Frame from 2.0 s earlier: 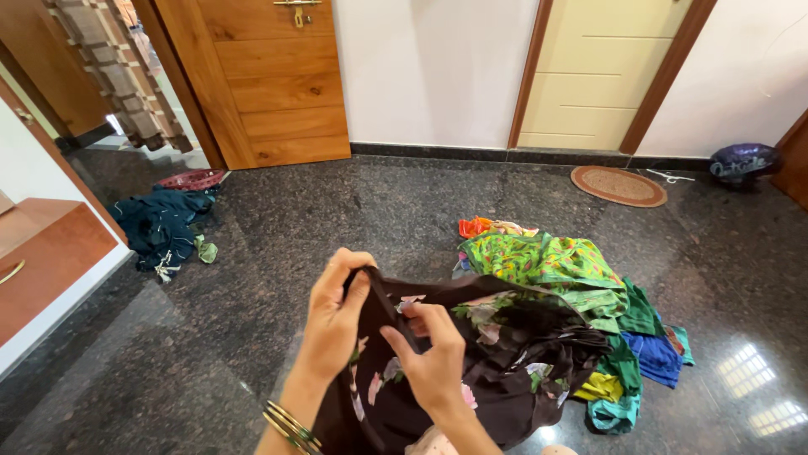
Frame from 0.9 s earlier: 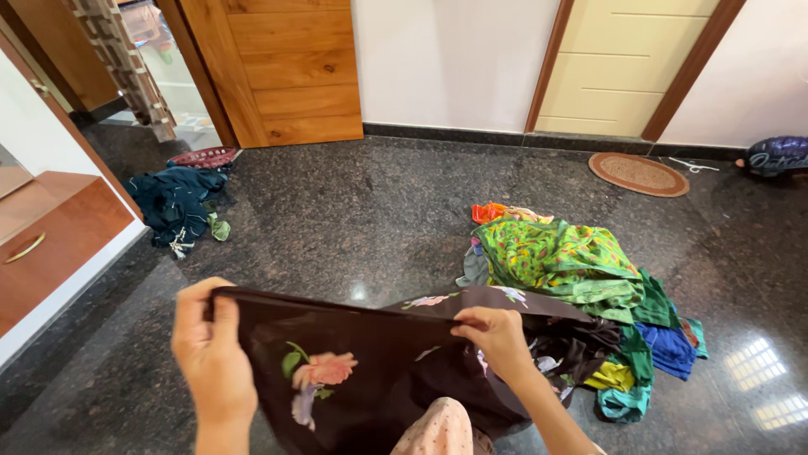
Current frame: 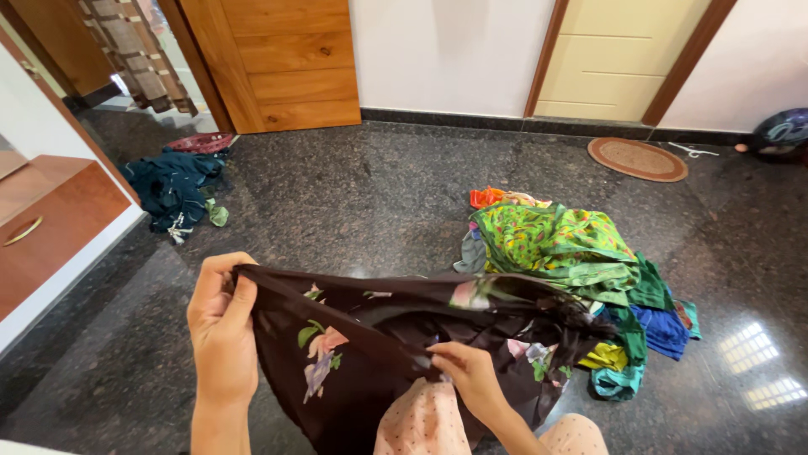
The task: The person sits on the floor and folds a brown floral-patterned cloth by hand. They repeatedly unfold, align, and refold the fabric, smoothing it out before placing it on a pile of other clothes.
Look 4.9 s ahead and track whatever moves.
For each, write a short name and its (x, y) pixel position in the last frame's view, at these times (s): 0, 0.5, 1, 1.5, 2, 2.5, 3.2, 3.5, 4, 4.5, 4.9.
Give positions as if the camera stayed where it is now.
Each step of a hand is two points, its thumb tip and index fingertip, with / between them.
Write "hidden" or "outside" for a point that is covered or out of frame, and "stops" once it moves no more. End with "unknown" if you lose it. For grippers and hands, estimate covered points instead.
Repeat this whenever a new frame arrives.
brown floral cloth: (404, 335) (388, 338) (380, 345) (366, 354) (360, 356) (364, 359) (391, 347) (439, 352) (422, 346) (416, 344) (408, 346)
left hand: (251, 274)/(251, 266) (216, 319)/(218, 309) (180, 318)/(177, 305) (171, 331)/(168, 318) (149, 332)/(146, 324) (125, 323)/(129, 319) (328, 320)/(334, 305) (419, 348)/(422, 339) (371, 340)/(371, 324) (342, 339)/(342, 325) (344, 338)/(344, 324)
right hand: (436, 358)/(434, 351) (414, 296)/(414, 289) (413, 318)/(412, 309) (396, 333)/(392, 327) (406, 322)/(408, 316) (433, 328)/(431, 315) (417, 350)/(419, 341) (436, 342)/(431, 334) (463, 341)/(460, 323) (452, 330)/(446, 324) (425, 338)/(427, 323)

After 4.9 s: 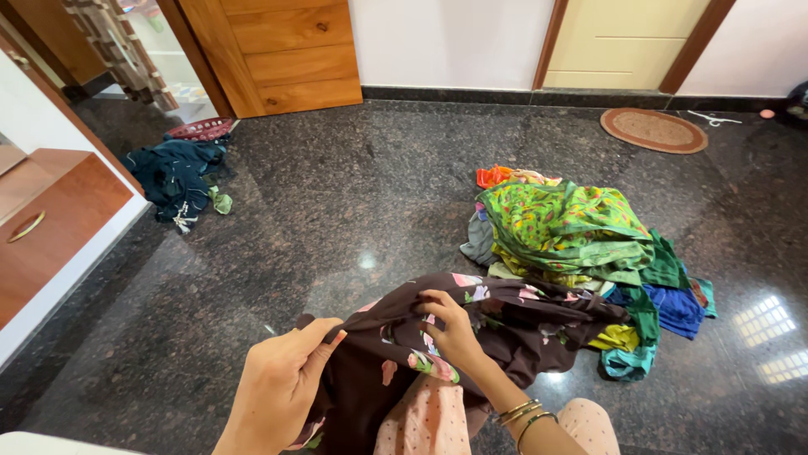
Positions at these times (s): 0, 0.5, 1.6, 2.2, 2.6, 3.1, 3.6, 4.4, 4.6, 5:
brown floral cloth: (404, 339) (354, 351) (366, 329) (385, 355) (371, 354) (370, 352) (365, 355) (349, 372) (337, 377) (346, 366)
left hand: (334, 337)/(334, 322) (226, 309)/(224, 302) (411, 363)/(410, 331) (261, 298)/(264, 292) (218, 301)/(222, 300) (221, 304)/(222, 304) (226, 333)/(229, 328) (232, 379)/(232, 365) (206, 369)/(204, 359) (184, 354)/(187, 346)
right hand: (422, 326)/(424, 311) (483, 321)/(485, 312) (430, 355)/(431, 350) (504, 409)/(489, 378) (499, 375)/(493, 348) (490, 376)/(488, 365) (441, 384)/(435, 375) (403, 351)/(399, 341) (430, 323)/(429, 315) (516, 330)/(519, 321)

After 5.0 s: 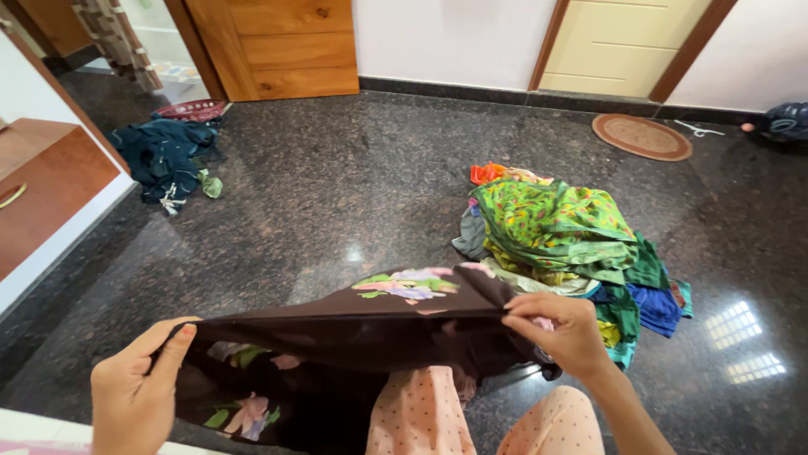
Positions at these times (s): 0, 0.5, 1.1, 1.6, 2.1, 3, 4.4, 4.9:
brown floral cloth: (347, 348) (343, 352) (350, 326) (370, 351) (362, 358) (351, 362) (348, 355) (346, 350)
left hand: (188, 329)/(190, 321) (186, 326)/(189, 328) (436, 357)/(436, 349) (254, 274)/(263, 273) (209, 291)/(217, 289) (183, 305)/(193, 306) (185, 312)/(182, 310) (182, 272)/(178, 266)
right hand: (513, 320)/(516, 312) (521, 325)/(519, 312) (435, 346)/(435, 346) (448, 400)/(443, 392) (434, 377)/(430, 368) (467, 395)/(462, 383) (520, 328)/(527, 326) (517, 350)/(512, 350)

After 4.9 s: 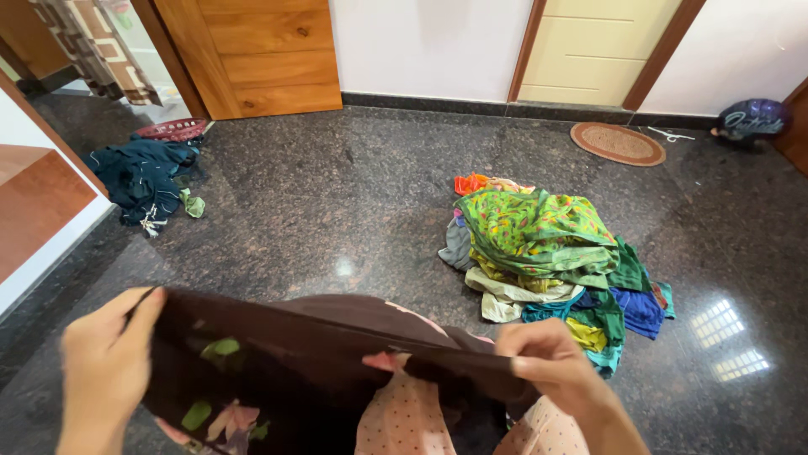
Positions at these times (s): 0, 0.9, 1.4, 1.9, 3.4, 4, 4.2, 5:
brown floral cloth: (328, 364) (402, 356) (350, 329) (491, 311) (396, 340) (399, 341) (398, 341) (385, 343)
left hand: (161, 294)/(158, 289) (372, 312)/(376, 309) (55, 317)/(79, 307) (280, 296)/(289, 290) (267, 333)/(268, 326) (273, 326)/(275, 321) stops
right hand: (497, 354)/(493, 354) (413, 374)/(413, 356) (560, 275)/(552, 262) outside (489, 389)/(491, 369) (526, 363)/(525, 354) (522, 389)/(522, 387) (492, 379)/(498, 368)

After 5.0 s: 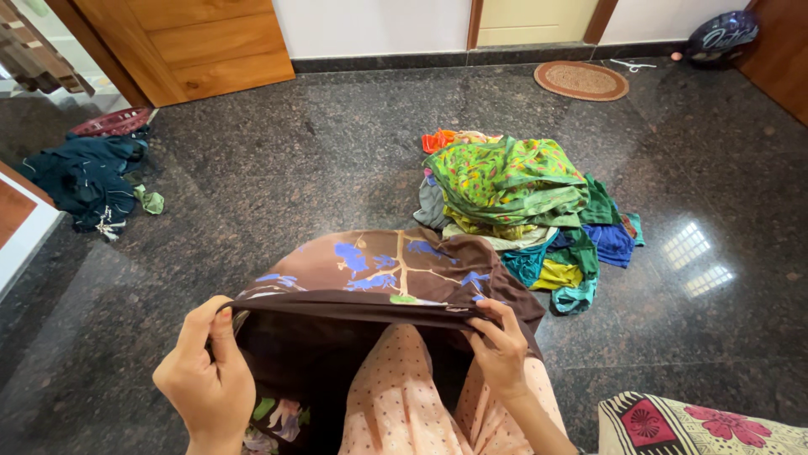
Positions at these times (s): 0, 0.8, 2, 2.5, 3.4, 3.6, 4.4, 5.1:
brown floral cloth: (353, 311) (341, 315) (337, 318) (342, 315) (372, 316) (317, 312) (341, 331) (356, 338)
left hand: (222, 305)/(225, 300) (164, 301)/(168, 300) (168, 307)/(171, 307) (167, 309)/(164, 303) (300, 269)/(310, 276) (97, 256)/(126, 261) (227, 304)/(239, 294) (251, 323)/(258, 314)
right hand: (467, 331)/(472, 320) (482, 360)/(487, 349) (493, 323)/(495, 317) (507, 294)/(506, 281) (414, 376)/(423, 348) (484, 318)/(477, 306) (557, 390)/(546, 378) (494, 327)/(487, 320)

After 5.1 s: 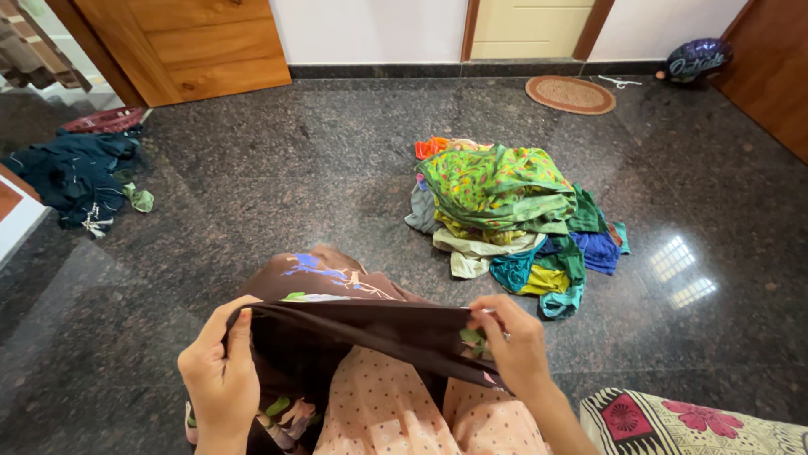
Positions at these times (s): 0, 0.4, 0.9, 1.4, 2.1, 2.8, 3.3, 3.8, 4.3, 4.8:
brown floral cloth: (347, 326) (352, 321) (349, 315) (351, 309) (284, 313) (329, 309) (363, 303) (339, 309) (325, 307) (328, 306)
left hand: (247, 309)/(253, 301) (251, 305)/(256, 298) (248, 304)/(250, 296) (246, 293)/(247, 285) (389, 310)/(395, 294) (233, 262)/(246, 257) (245, 281)/(257, 273) (231, 257)/(246, 253) (241, 253)/(254, 250) (238, 254)/(252, 251)
right hand: (479, 319)/(472, 312) (471, 342)/(469, 335) (469, 342)/(474, 334) (504, 323)/(509, 318) (418, 314)/(417, 313) (502, 331)/(489, 309) (593, 390)/(589, 373) (515, 360)/(511, 345) (408, 313)/(413, 299) (420, 317)/(426, 298)

